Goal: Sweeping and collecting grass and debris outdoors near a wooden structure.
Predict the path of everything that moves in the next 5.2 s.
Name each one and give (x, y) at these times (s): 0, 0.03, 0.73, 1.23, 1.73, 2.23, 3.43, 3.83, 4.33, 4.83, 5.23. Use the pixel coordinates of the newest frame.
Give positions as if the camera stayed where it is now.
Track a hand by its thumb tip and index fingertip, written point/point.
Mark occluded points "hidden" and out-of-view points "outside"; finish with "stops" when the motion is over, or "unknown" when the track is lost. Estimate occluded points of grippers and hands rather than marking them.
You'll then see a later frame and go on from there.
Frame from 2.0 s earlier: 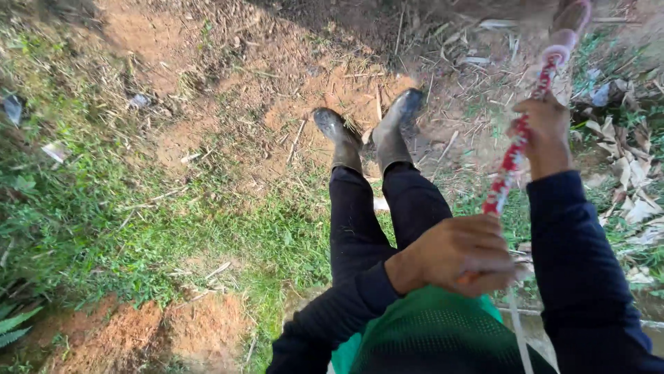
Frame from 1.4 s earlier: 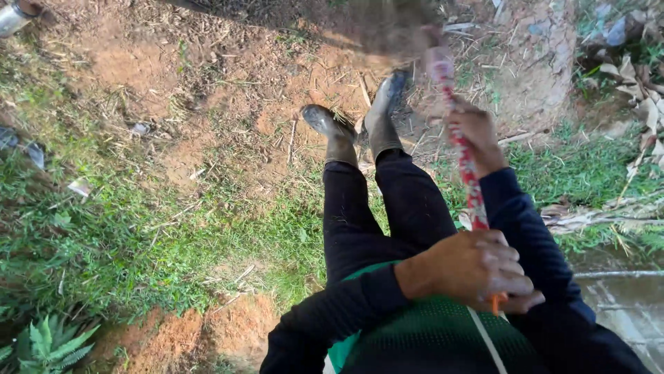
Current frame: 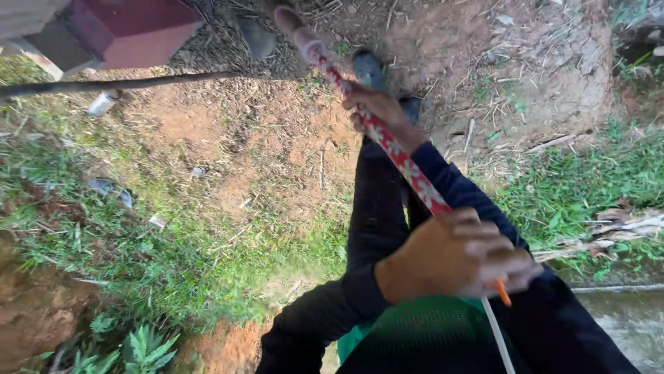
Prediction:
broom with red floral handle: (371, 123) (377, 116) (358, 40) (506, 34) (604, 78) outside outside (629, 118) (632, 199) outside (453, 253)
left hand: (527, 292)/(527, 276) (523, 283)/(516, 270) (549, 262)/(569, 235) (606, 342)/(636, 318) (645, 229)/(627, 224) outside outside outside outside outside (533, 303)/(527, 299)
right hand: (368, 103)/(359, 105) (370, 98)/(362, 97) (346, 30)/(337, 28) (484, 13)/outside (565, 66)/(566, 57) outside (656, 112)/(663, 106) (530, 78)/(525, 83) (537, 159)/(534, 160) (633, 163)/(630, 160) (408, 218)/(407, 219)

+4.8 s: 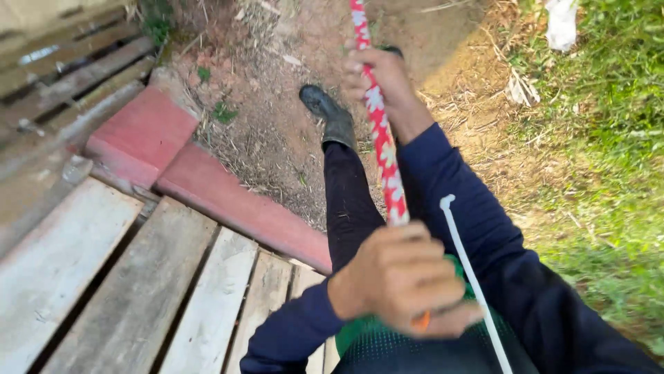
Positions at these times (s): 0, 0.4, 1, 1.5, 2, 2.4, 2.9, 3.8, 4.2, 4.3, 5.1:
broom with red floral handle: (373, 99) (532, 153) (564, 8) (562, 118) (554, 31) outside outside outside outside outside outside
left hand: (472, 310)/(422, 298) (547, 182)/(533, 191) outside/(663, 255) (628, 160)/(620, 166) outside/(635, 242) (615, 33)/(582, 48) unknown
right hand: (361, 54)/(361, 51) (513, 137)/(513, 139) outside (519, 106)/(521, 112) (481, 15)/(483, 12) outside outside outside outside outside outside

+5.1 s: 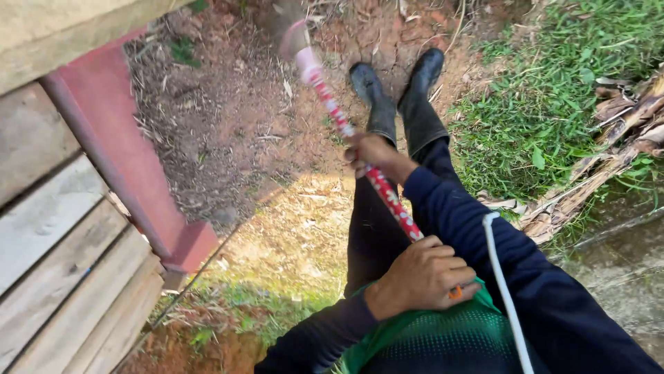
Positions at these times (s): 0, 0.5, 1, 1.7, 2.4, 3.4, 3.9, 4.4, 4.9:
broom with red floral handle: (358, 151) (379, 116) (447, 120) outside outside outside outside outside outside
left hand: (478, 289)/(458, 281) (470, 231)/(459, 224) (380, 157)/(364, 129) (434, 39)/outside unknown
right hand: (345, 141)/(345, 143) (374, 108)/(370, 106) (438, 102)/(433, 95) outside outside outside outside outside outside

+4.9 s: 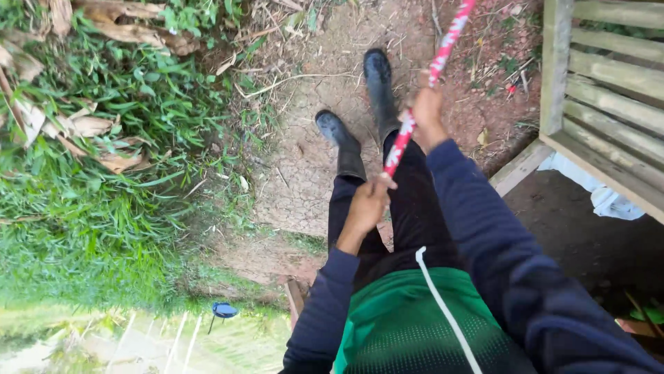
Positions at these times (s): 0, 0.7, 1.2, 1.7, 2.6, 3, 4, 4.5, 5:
broom with red floral handle: (431, 81) (396, 86) (337, 129) (401, 44) (381, 19) (389, 86) (404, 28) (337, 159) (364, 83)
left hand: (379, 181)/(391, 193) (380, 203)/(396, 220) (402, 217)/(428, 221) (425, 164)/(450, 176) (412, 130)/(433, 119) (467, 196)/(495, 196) (440, 160)/(467, 170) (410, 238)/(435, 229) (409, 185)/(433, 184)
right hand: (422, 74)/(416, 95) (386, 89)/(391, 100) (345, 140)/(351, 145) (397, 53)/(400, 57) outside (392, 76)/(388, 62) (408, 17)/(406, 7) (339, 155)/(332, 140) (363, 60)/(366, 54)

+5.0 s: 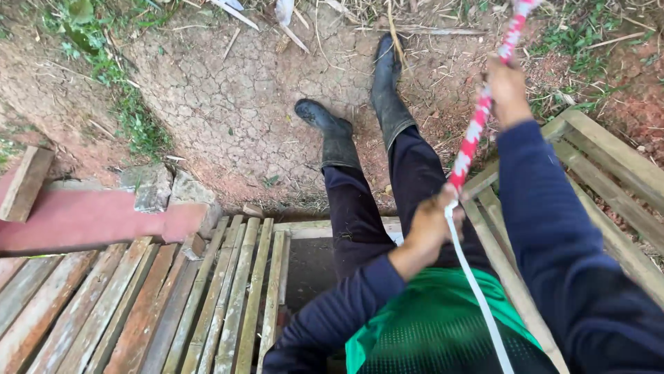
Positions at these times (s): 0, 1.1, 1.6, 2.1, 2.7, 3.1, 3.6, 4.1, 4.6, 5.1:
broom with red floral handle: (495, 81) (362, 99) (323, 143) (261, 168) (339, 114) (203, 177) (438, 148) (279, 214) (454, 215) (273, 233)
left hand: (451, 198)/(466, 213) (346, 212)/(364, 220) (352, 276)/(365, 290) (321, 268)/(345, 274) (323, 220)/(341, 231) (278, 268)/(302, 270) (379, 258)/(385, 235) outside/(353, 372) (425, 320)/(416, 318) (298, 366)/(277, 363)
right hand: (483, 60)/(487, 59) (363, 73)/(367, 78) (316, 138)/(320, 126) (258, 160)/(260, 147) (338, 97)/(344, 90) (196, 167)/(198, 148) (447, 127)/(448, 127) (266, 172)/(265, 170) (452, 166)/(439, 174) (279, 184)/(281, 185)

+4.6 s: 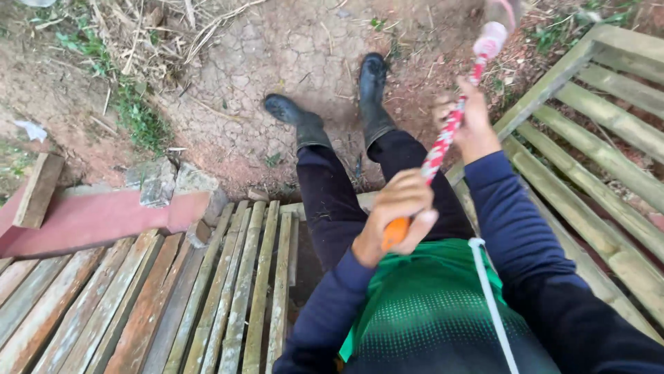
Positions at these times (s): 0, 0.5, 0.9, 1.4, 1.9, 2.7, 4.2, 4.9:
broom with red floral handle: (460, 109) (256, 161) (154, 212) (66, 172) outside outside outside outside
left hand: (431, 215)/(421, 215) (284, 288)/(260, 289) outside outside/(6, 294) outside outside outside outside
right hand: (454, 75)/(441, 89) (267, 127)/(269, 128) (206, 172)/(203, 169) (124, 127)/(132, 125) (58, 114)/(64, 115) (24, 118)/(26, 105) outside outside

